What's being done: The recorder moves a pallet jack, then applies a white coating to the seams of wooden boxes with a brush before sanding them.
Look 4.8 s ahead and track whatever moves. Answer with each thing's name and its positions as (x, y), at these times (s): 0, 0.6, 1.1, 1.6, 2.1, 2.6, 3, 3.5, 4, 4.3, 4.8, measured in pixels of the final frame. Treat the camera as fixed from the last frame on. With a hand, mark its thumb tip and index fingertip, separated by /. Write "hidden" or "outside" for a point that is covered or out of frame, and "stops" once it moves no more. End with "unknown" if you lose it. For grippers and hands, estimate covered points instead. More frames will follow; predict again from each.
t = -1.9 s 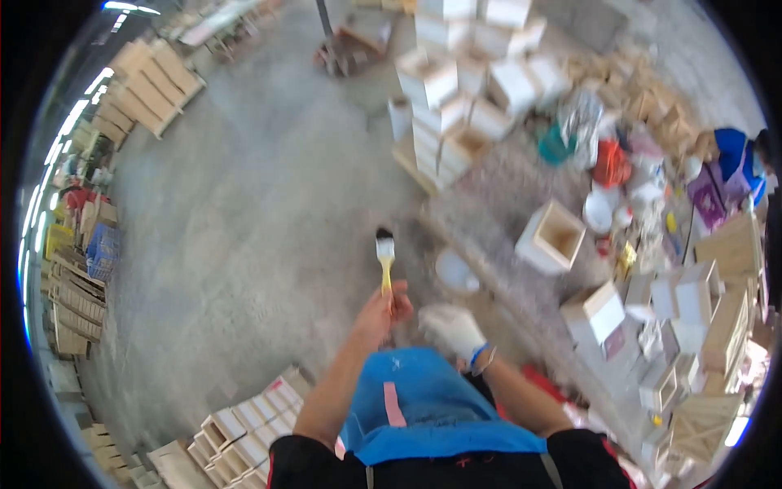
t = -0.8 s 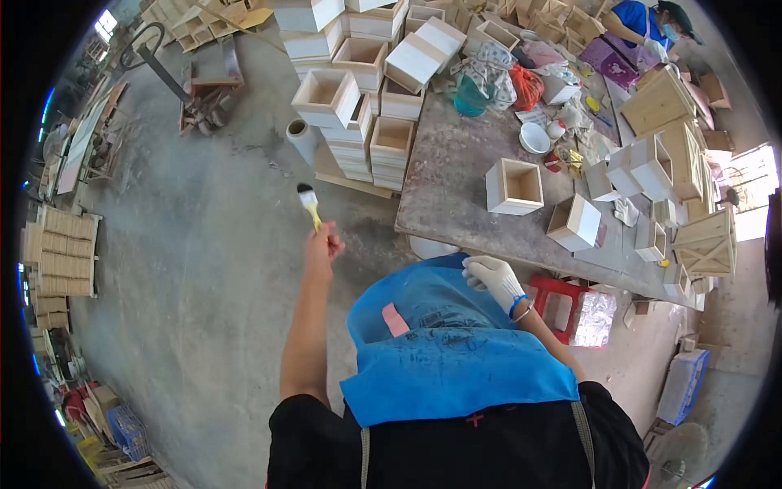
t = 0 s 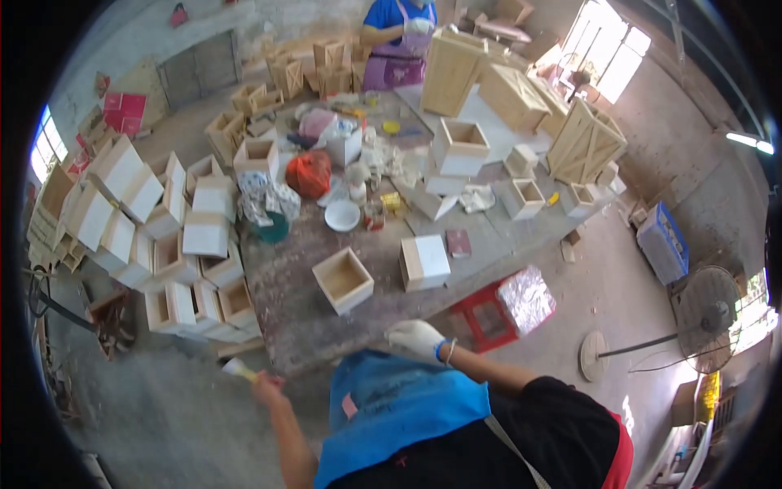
yellow-handled paintbrush: (248, 374) (243, 357) (253, 383) (159, 388) outside (221, 408) (261, 374) (239, 379) (240, 371) (257, 350) (241, 374)
left hand: (257, 374)/(259, 375) (257, 364)/(263, 367) (261, 384)/(266, 384) (170, 393)/(177, 390) outside (233, 414)/(237, 411) (271, 382)/(275, 387) (251, 387)/(258, 387) (250, 380)/(256, 380) (261, 369)/(270, 366) (253, 384)/(260, 384)
right hand: (394, 350)/(391, 347) (398, 328)/(392, 328) (397, 330)/(393, 333) (381, 326)/(375, 328) (358, 350)/(354, 348) (356, 343)/(351, 343) (392, 346)/(389, 347) (438, 368)/(447, 360) (478, 408)/(482, 397) (462, 372)/(467, 360) (422, 360)/(421, 352)

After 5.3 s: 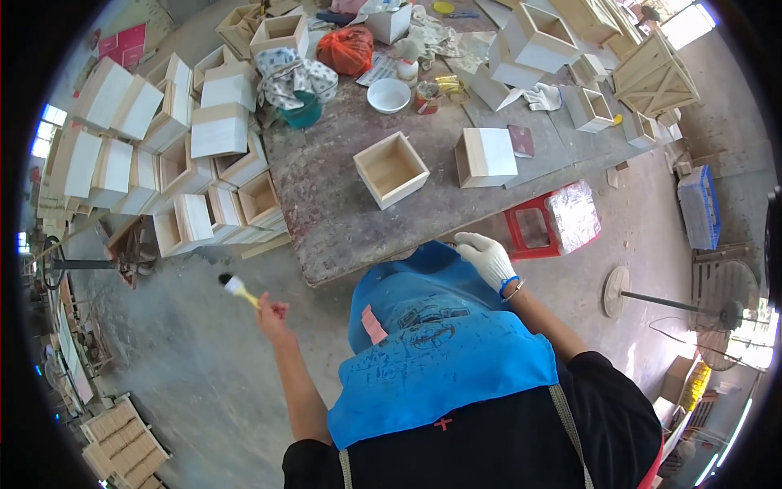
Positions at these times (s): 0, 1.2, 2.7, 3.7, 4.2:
yellow-handled paintbrush: (247, 296) (455, 165) (532, 145) (387, 80) (384, 88)
open square wooden box: (391, 170) (391, 170) (391, 170) (358, 175) (358, 170)
left hand: (271, 296)/(276, 296) (463, 196)/(473, 201) (397, 190)/(390, 184) (332, 188)/(318, 166) (333, 181)/(319, 164)

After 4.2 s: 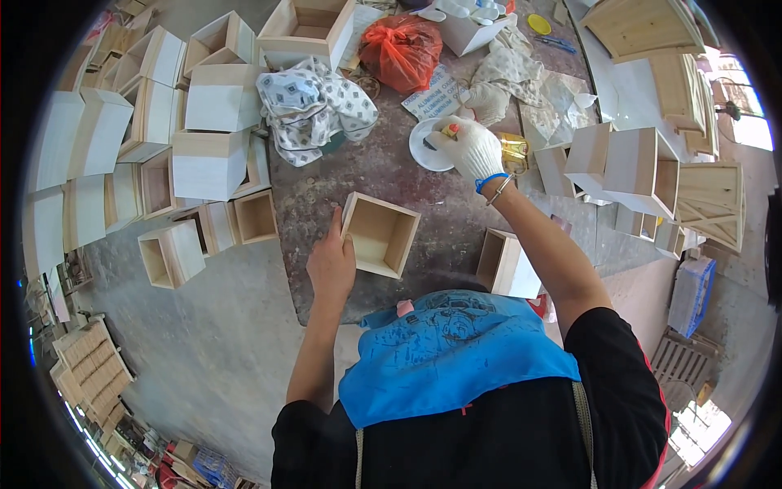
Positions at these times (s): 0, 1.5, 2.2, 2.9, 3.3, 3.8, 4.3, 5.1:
yellow-handled paintbrush: (442, 134) (480, 138) (548, 199) (546, 238) (556, 244) (561, 245) (546, 229) (531, 219)
open square wooden box: (379, 235) (392, 198) (409, 188) (423, 207) (421, 211) (417, 211) (434, 245) (428, 240)
left hand: (348, 238)/(335, 209) (355, 196)/(353, 165) (351, 186)/(360, 135) (354, 201)/(369, 138) (352, 204)/(366, 141) (351, 202)/(363, 140) (377, 222)/(398, 176) (374, 218)/(397, 173)
right hand: (434, 136)/(440, 132) (496, 134)/(488, 130) (578, 205)/(568, 192) (558, 251)/(560, 233) (567, 258)/(570, 242) (574, 258)/(574, 241) (558, 249)/(565, 225) (539, 249)/(547, 220)

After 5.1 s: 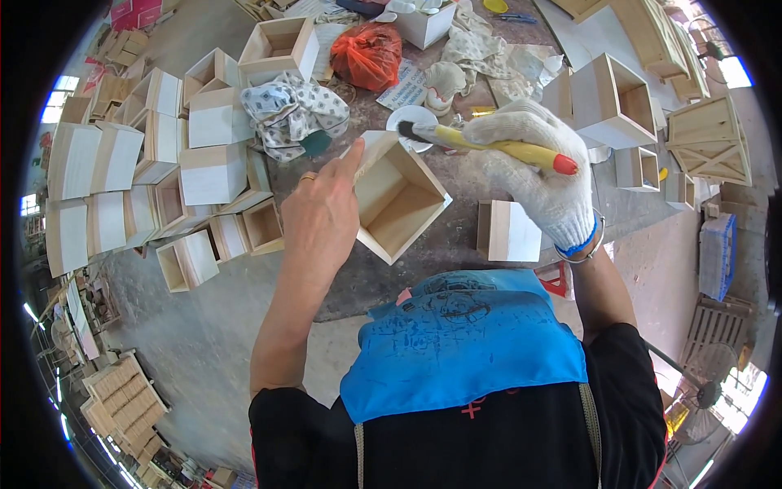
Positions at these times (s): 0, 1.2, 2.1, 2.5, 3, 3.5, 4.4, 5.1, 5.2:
yellow-handled paintbrush: (462, 139) (449, 137) (502, 164) (486, 169) (487, 163) (482, 156) (425, 128) (449, 135) (459, 127)
open square wooden box: (393, 197) (394, 196) (379, 185) (373, 187) (367, 190) (369, 190) (389, 198) (385, 195) (382, 196)
left hand: (344, 187)/(357, 144) (345, 185)/(353, 149) (335, 180)/(337, 145) (332, 183)/(332, 150) (326, 187)/(325, 151) (325, 187)/(326, 150) (343, 188)/(346, 149) (340, 191)/(343, 154) (337, 193)/(339, 157)
right hand: (481, 167)/(478, 135) (467, 147)/(456, 126) (529, 167)/(520, 153) (513, 167)/(502, 157) (514, 163)/(505, 153) (508, 157)/(498, 147) (450, 125)/(440, 114) (466, 132)/(460, 125) (477, 128)/(471, 121)

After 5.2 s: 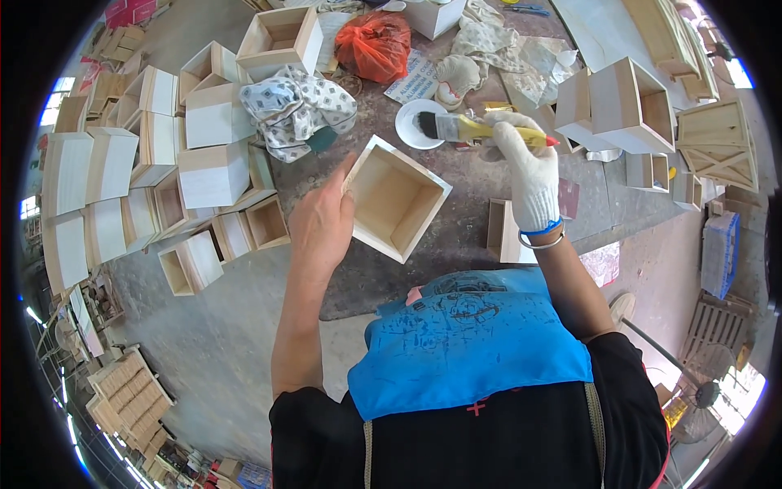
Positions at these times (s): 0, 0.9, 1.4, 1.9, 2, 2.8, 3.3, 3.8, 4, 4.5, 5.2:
yellow-handled paintbrush: (477, 130) (453, 140) (439, 167) (444, 168) (446, 167) (456, 174) (454, 178) (475, 153) (478, 121) (475, 120) (481, 125)
open square wooden box: (393, 199) (368, 207) (354, 217) (356, 219) (358, 221) (365, 217) (368, 226) (366, 226) (366, 227) (368, 216) (397, 214)
left hand: (347, 196)/(348, 158) (335, 214)/(339, 203) (324, 226)/(327, 214) (327, 228)/(326, 220) (330, 228)/(328, 223) (337, 219)/(334, 214) (339, 228)/(337, 219) (338, 228)/(335, 217) (339, 228)/(336, 216) (338, 219)/(332, 196) (363, 200)/(372, 172)
right hand: (497, 131)/(489, 123) (453, 153)/(449, 136) (440, 185)/(434, 168) (444, 193)/(439, 172) (445, 197)/(439, 172) (456, 205)/(454, 179) (457, 198)/(465, 188) (487, 172)/(486, 163) (499, 131)/(495, 125) (496, 126)/(491, 120) (553, 201)/(553, 187)

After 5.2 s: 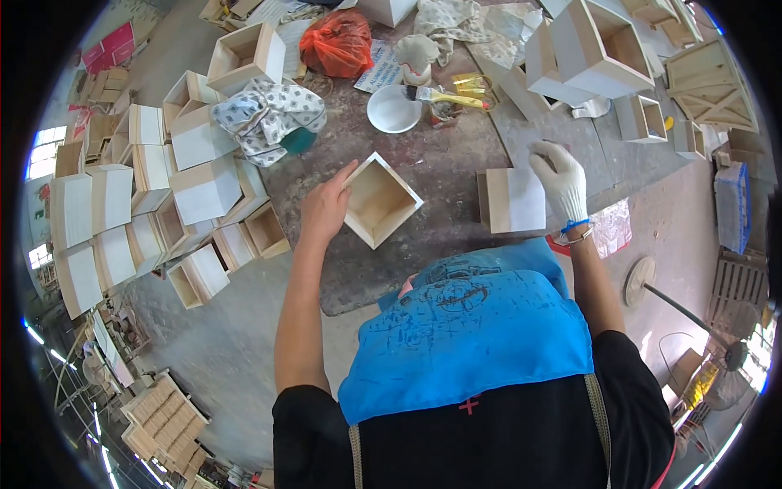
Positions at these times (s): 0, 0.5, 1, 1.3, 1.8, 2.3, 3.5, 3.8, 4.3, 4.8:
yellow-handled paintbrush: (445, 98) (445, 98) (437, 101) (442, 96) (448, 117) (454, 123) (419, 161) (411, 147) (420, 152) (397, 116)
open square wooden box: (378, 199) (373, 194) (377, 182) (379, 180) (376, 187) stops
left hand: (346, 192)/(351, 164) (389, 227)/(380, 201) (388, 218)/(390, 207) (389, 217)/(394, 204) (468, 144)/(474, 140) (477, 140)/(488, 134) (362, 206)/(338, 189) stops
right hand: (535, 161)/(534, 147) (539, 145)/(536, 134) (462, 101)/(463, 99) (464, 90)/(463, 91) (495, 135)/(489, 127) (472, 145)/(475, 110) (447, 177)/(427, 163) (436, 158)/(417, 146) (452, 163)/(430, 150) (412, 120)/(403, 110)

